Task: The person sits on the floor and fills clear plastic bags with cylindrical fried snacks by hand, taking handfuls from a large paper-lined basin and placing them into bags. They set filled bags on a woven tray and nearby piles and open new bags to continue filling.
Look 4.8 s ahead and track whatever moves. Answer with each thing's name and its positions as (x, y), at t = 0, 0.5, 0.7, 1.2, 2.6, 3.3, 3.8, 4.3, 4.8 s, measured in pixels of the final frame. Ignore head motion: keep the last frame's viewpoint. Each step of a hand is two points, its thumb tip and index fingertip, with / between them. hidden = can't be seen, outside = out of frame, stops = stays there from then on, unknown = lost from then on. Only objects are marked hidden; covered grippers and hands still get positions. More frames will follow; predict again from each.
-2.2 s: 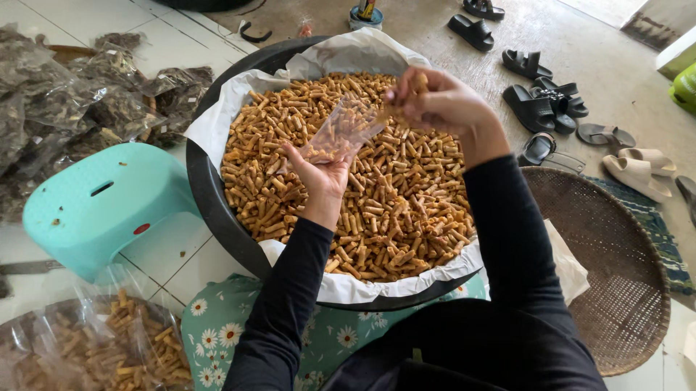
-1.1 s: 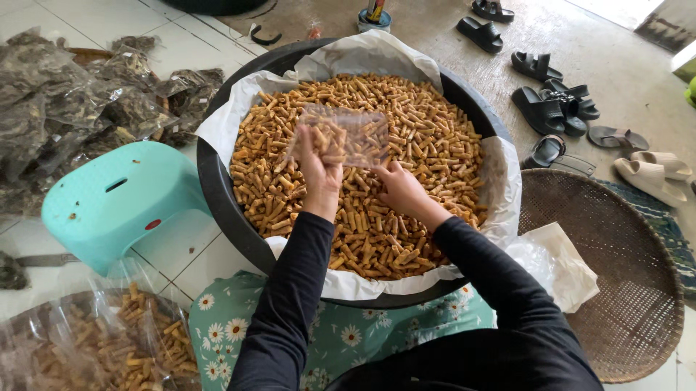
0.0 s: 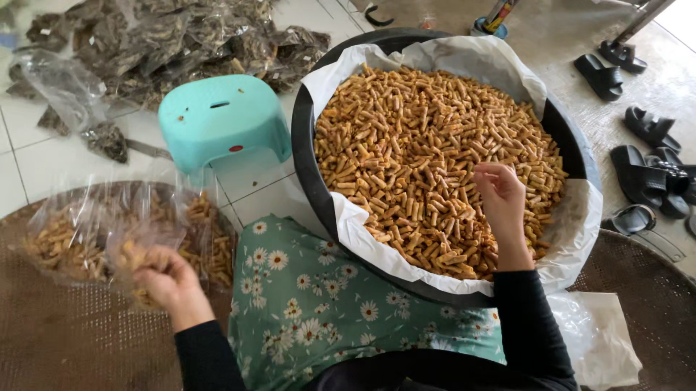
clear plastic snack bag: (141, 258) (46, 294) (68, 301) hidden hidden hidden hidden hidden hidden
clear plastic snack bag: hidden hidden hidden hidden (412, 68) (466, 111) (416, 117) (430, 121) (401, 121)
handful of fried snack sticks: (136, 266) (40, 296) (76, 310) hidden hidden hidden hidden hidden hidden
left hand: (130, 255)/(136, 246) (38, 293)/(44, 277) (70, 297)/(71, 285) (388, 318)/(397, 314) (392, 103)/(393, 106) (465, 154)/(476, 125) (407, 104)/(428, 99) (395, 115)/(436, 103) (349, 101)/(366, 98)
right hand: (480, 172)/(479, 166) (518, 204)/(515, 200) (521, 210)/(518, 205) (491, 197)/(497, 189) (503, 141)/(505, 133) (467, 149)/(474, 125) (428, 170)/(424, 132) (420, 166)/(416, 137) (412, 179)/(425, 155)

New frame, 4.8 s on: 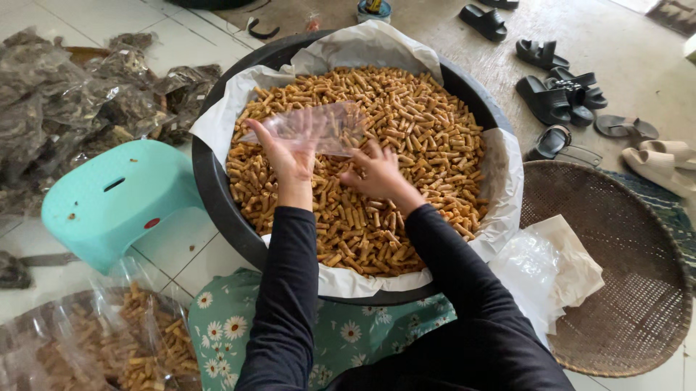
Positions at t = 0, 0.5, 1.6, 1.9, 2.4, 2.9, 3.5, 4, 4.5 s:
clear plastic snack bag: (310, 128) (328, 127) (337, 124) (337, 119) (343, 120) (349, 125) (354, 123) (357, 124) (309, 134)
handful of fried snack sticks: hidden hidden (384, 58) (358, 79) (335, 142) (340, 146) (344, 143) (347, 142) (300, 137)
left hand: (246, 128)/(268, 117) (264, 132)/(308, 124) (277, 144)/(325, 122) (277, 144)/(323, 120) (280, 147)/(323, 125) (285, 148)/(336, 122) (291, 149)/(338, 124) (291, 149)/(342, 121) (262, 141)/(277, 135)
right hand: (343, 181)/(347, 152) (358, 233)/(336, 185) (369, 90)/(372, 74) (349, 97)/(343, 79) (401, 197)/(405, 169) (394, 238)/(380, 196) (416, 82)/(423, 75) (376, 72)/(354, 75) (446, 94)/(409, 77)

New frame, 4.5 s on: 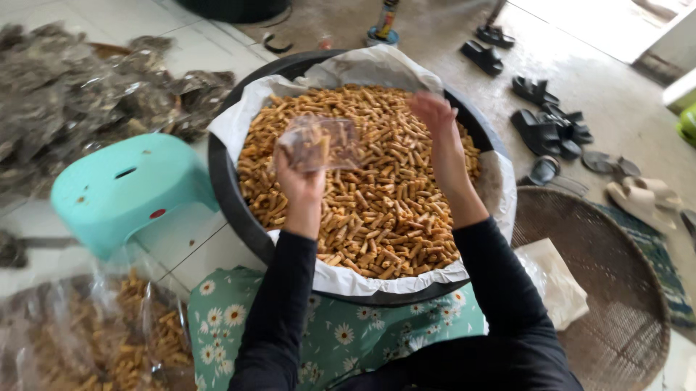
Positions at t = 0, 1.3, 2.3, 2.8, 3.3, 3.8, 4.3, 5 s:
clear plastic snack bag: (318, 143) outside hidden hidden hidden hidden hidden hidden
clear plastic snack bag: hidden hidden hidden hidden (220, 202) (379, 121) (437, 125) (357, 153)
handful of fried snack sticks: (309, 146) outside hidden hidden hidden hidden hidden hidden
left hand: (273, 147)/(288, 142) outside/(81, 369) (484, 385)/(488, 382) outside (276, 216)/(285, 201) (363, 141)/(366, 112) (414, 179)/(408, 143) (316, 137)/(323, 142)
right hand: (452, 115)/(417, 98) (391, 181)/(388, 176) (381, 183)/(384, 177) (379, 185)/(382, 178) (378, 186)/(380, 178) (392, 182)/(385, 165) (422, 160)/(432, 130) (425, 277)/(396, 232)

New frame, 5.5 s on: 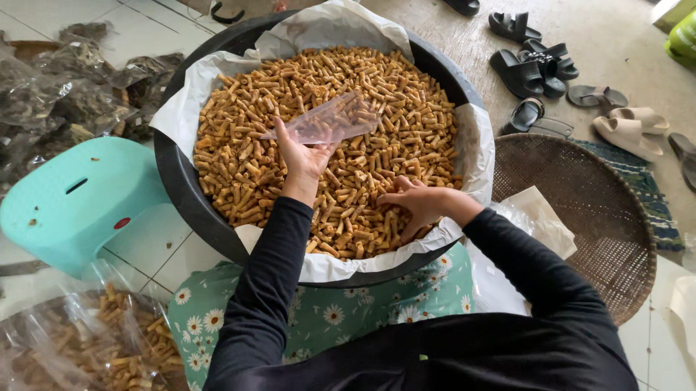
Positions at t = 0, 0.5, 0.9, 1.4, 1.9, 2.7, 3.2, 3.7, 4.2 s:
clear plastic snack bag: (326, 121) (326, 113) (329, 116) (326, 110) (310, 97) (321, 103) (321, 106) (306, 112) (296, 114)
handful of fried snack sticks: hidden (400, 204) (410, 72) (327, 102) (300, 122) (307, 129) (312, 133) (300, 121) (281, 115)
left hand: (275, 119)/(300, 116) (276, 123)/(305, 117) (282, 124)/(311, 122) (283, 125)/(319, 122) (261, 123)/(301, 130) (267, 121)/(304, 110) (266, 127)/(309, 134) (249, 124)/(287, 104) (262, 102)/(269, 94)
right hand: (409, 242)/(375, 205) (411, 217)/(384, 201) (401, 102)/(385, 87) (333, 89)/(324, 71) (357, 161)/(351, 138) (384, 140)/(372, 134) (336, 41)/(331, 44) (391, 88)/(378, 93) (331, 227)/(313, 202)

